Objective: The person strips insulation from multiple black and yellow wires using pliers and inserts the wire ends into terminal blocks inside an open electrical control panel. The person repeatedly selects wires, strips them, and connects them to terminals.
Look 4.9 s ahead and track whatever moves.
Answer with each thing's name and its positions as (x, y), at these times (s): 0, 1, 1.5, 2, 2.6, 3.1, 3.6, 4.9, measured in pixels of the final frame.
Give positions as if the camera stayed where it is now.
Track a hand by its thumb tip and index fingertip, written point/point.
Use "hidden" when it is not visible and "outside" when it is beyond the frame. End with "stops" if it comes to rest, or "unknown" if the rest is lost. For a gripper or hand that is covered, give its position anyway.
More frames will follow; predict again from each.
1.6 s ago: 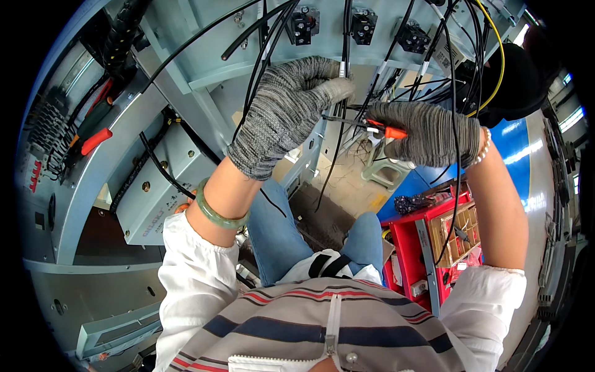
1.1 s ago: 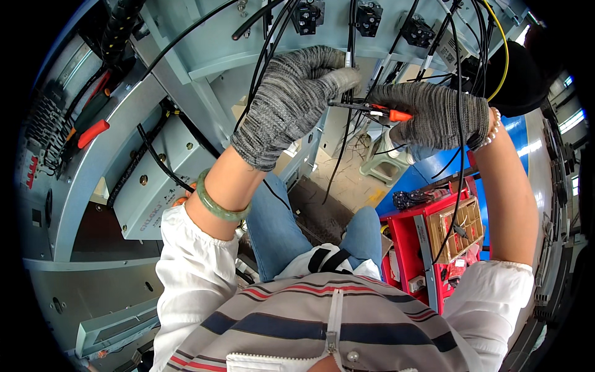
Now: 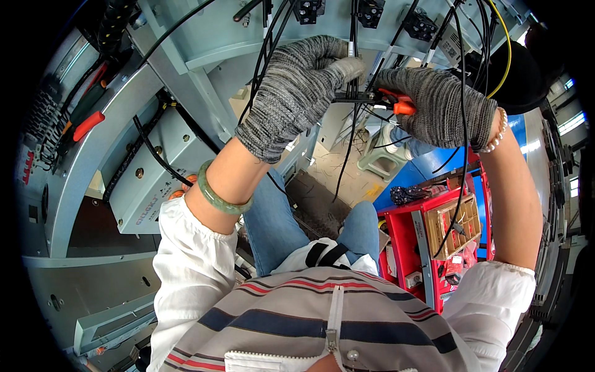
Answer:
orange-handled wire stripper: (381, 100) (383, 99) (385, 102) (394, 124) (389, 100) (409, 122) (409, 125) (415, 109)
black wire pair with white sleeves: (352, 50) (354, 50) (355, 50) (351, 45) (359, 25) stops
black wire pair with white sleeves: (387, 52) (387, 52) (387, 52) (387, 52) (387, 52) (400, 59) (402, 60) (397, 57)
left hand: (353, 65)/(351, 61) (358, 61)/(355, 57) (356, 65)/(353, 64) (352, 67)/(350, 61) (370, 123)/(367, 108) (398, 73)/(384, 61) (401, 69)/(390, 59) (402, 67)/(385, 56)
right hand: (404, 121)/(382, 88) (402, 115)/(383, 91) (405, 115)/(386, 93) (413, 143)/(401, 114) (366, 124)/(372, 82) (382, 141)/(381, 109) (383, 143)/(385, 108) (432, 130)/(426, 110)

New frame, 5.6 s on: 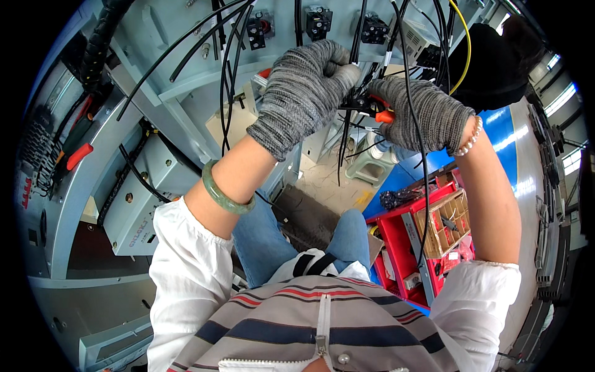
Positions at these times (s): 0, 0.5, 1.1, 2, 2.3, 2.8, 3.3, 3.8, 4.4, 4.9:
orange-handled wire stripper: (372, 107) (372, 107) (373, 105) (401, 99) (397, 96) (413, 104) (418, 122) (439, 88) (332, 133) (350, 34)
bundle of black wires: (229, 63) (229, 63) (229, 63) (229, 63) (229, 63) (229, 63) (229, 63) (229, 63) (229, 63) (235, 97)
left hand: (359, 74)/(345, 64) (360, 75)/(345, 64) (355, 73)/(342, 64) (337, 75)/(327, 68) (363, 84)/(351, 80) (360, 82)/(351, 78) (299, 68)/(300, 68) (322, 98)/(328, 85) (185, 74)/(187, 58) (270, 25)/(252, 0)
right hand: (385, 123)/(383, 106) (381, 121)/(379, 106) (381, 118)/(375, 102) (384, 115)/(382, 85) (374, 116)/(370, 89) (392, 119)/(387, 91) (406, 125)/(393, 108) (411, 83)/(404, 70) (302, 144)/(294, 118) (300, 49)/(308, 7)

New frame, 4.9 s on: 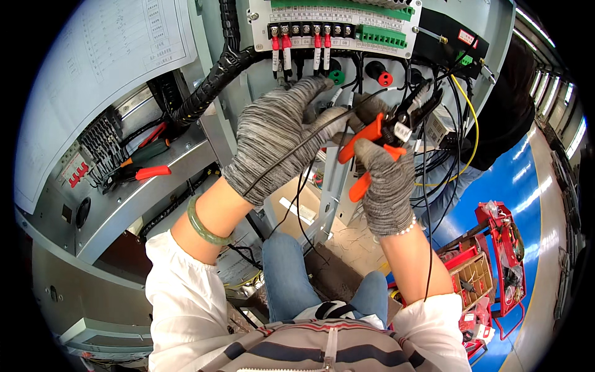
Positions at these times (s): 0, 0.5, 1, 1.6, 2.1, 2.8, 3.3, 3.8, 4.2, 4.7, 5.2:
orange-handled wire stripper: (390, 132) (381, 109) (376, 113) (345, 159) (362, 169) (386, 147) (364, 142) (371, 156) (364, 157) (369, 156) (379, 158)
bundle of black wires: (307, 167) (322, 143) (299, 135) (295, 153) (328, 141) (326, 137) (317, 135) (331, 140) (325, 144) (327, 146) (342, 149)
left hand: (337, 118)/(324, 92) (342, 118)/(328, 98) (325, 118)/(326, 91) (329, 119)/(331, 96) (317, 120)/(321, 101) (322, 124)/(329, 106) (316, 119)/(328, 103) (324, 114)/(324, 99) (342, 106)/(331, 89) stops
right hand: (358, 143)/(364, 105) (346, 133)/(350, 114) (343, 132)/(350, 111) (318, 192)/(307, 157) (346, 195)/(324, 147) (352, 171)/(346, 122) (343, 163)/(327, 150) (342, 176)/(336, 131) (338, 183)/(334, 139) (349, 180)/(340, 142) (360, 184)/(348, 138)

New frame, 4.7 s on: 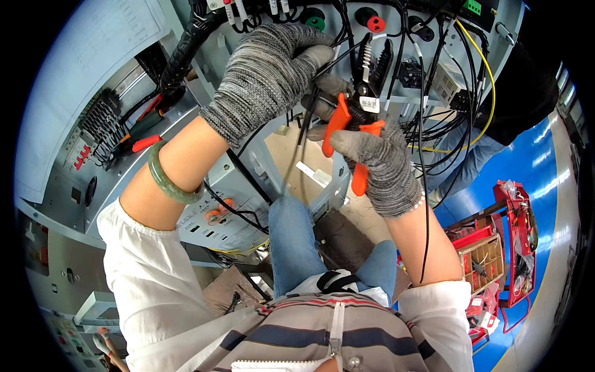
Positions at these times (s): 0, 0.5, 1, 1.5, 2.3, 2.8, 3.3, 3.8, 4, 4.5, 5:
orange-handled wire stripper: (361, 110) (374, 112) (378, 113) (376, 111) (386, 114) (381, 109) (379, 107) (362, 100) (373, 102) (378, 101) (365, 98)
bundle of black wires: (312, 100) (331, 103) (335, 108) (334, 109) (335, 103) (336, 97) (335, 101) (334, 99) (342, 101) (348, 102) (334, 99)
left hand: (332, 54)/(323, 45) (333, 56)/(320, 45) (339, 53)/(326, 45) (344, 51)/(333, 48) (348, 54)/(335, 47) (346, 56)/(336, 51) (351, 57)/(336, 46) (342, 59)/(329, 49) (349, 54)/(340, 48) (359, 53)/(345, 50) (339, 54)/(329, 50)
right hand: (334, 137)/(328, 95) (348, 141)/(339, 91) (352, 140)/(345, 92) (352, 139)/(343, 96) (396, 133)/(389, 111) (397, 124)/(386, 113) (391, 126)/(389, 114) (371, 120)/(361, 95) (380, 123)/(371, 96) (386, 117)/(379, 97) (376, 114)/(362, 93)

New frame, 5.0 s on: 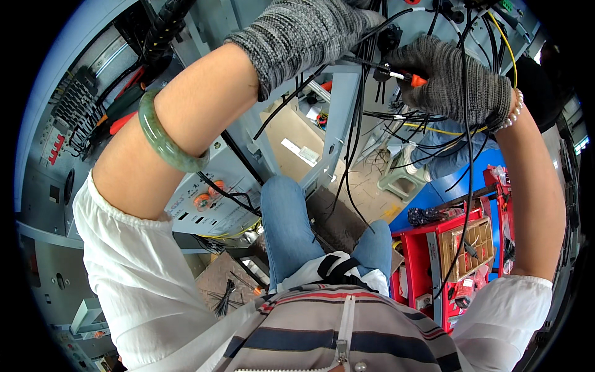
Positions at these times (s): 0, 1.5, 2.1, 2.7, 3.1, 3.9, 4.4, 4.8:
orange-handled wire stripper: (395, 73) (400, 75) (403, 79) (406, 218) (384, 261) (521, 92) (471, 51) (477, 44)
bundle of black wires: (363, 70) (375, 57) (385, 54) (359, 44) (360, 39) hidden hidden hidden
long black wire with white sleeve: (346, 51) (346, 51) (346, 51) (346, 51) (346, 51) (377, 28) (391, 24) (437, 31)
long black wire with white sleeve: (468, 135) (468, 135) (468, 135) (468, 135) (468, 135) (468, 135) (468, 135) (450, 132)
left hand: (378, 21)/(361, 17) (393, 20)/(374, 13) (401, 23)/(378, 6) (371, 20)/(361, 20) (351, 17)/(348, 23) (385, 35)/(381, 6) (409, 31)/(406, 19) (453, 43)/(438, 26)
right hand: (408, 92)/(392, 68) (405, 94)/(401, 82) (418, 94)/(408, 72) (397, 226)/(396, 217) (376, 262)/(378, 254) (488, 85)/(495, 63) (454, 54)/(462, 21) (453, 44)/(470, 10)

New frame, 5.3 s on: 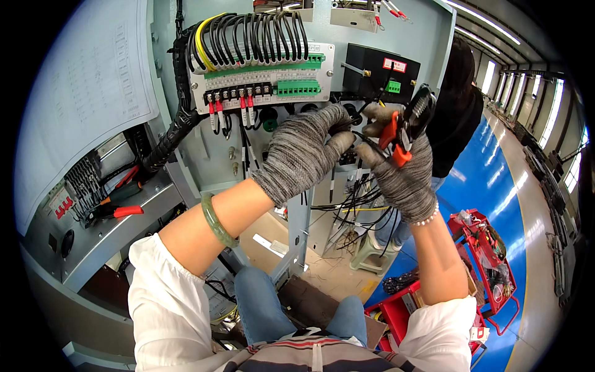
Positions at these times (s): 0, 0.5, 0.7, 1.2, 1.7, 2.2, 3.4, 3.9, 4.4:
orange-handled wire stripper: (402, 135) (400, 107) (404, 106) (388, 139) (414, 134) (408, 90) (424, 102) (424, 104) (414, 92)
long black wire with white sleeve: (367, 141) (420, 127) (384, 117) (344, 167) (420, 152) (419, 98) (424, 97) (425, 99) (402, 84)
long black wire with white sleeve: (381, 153) (441, 135) (440, 128) (376, 203) (433, 165) (435, 113) (451, 126) (452, 127) (459, 114)
left hand: (349, 138)/(343, 126) (345, 139)/(334, 122) (350, 132)/(342, 112) (342, 144)/(343, 116) (347, 133)/(335, 119) (353, 127)/(350, 114) (339, 124)/(341, 112) (343, 119)/(343, 105) (350, 120)/(350, 106)
right hand: (356, 148)/(376, 113) (359, 128)/(367, 103) (364, 126)/(371, 101) (348, 154)/(359, 124) (374, 137)/(386, 117) (365, 113)/(366, 97) (383, 117)/(382, 101) (382, 117)/(382, 103) (377, 108)/(385, 94)

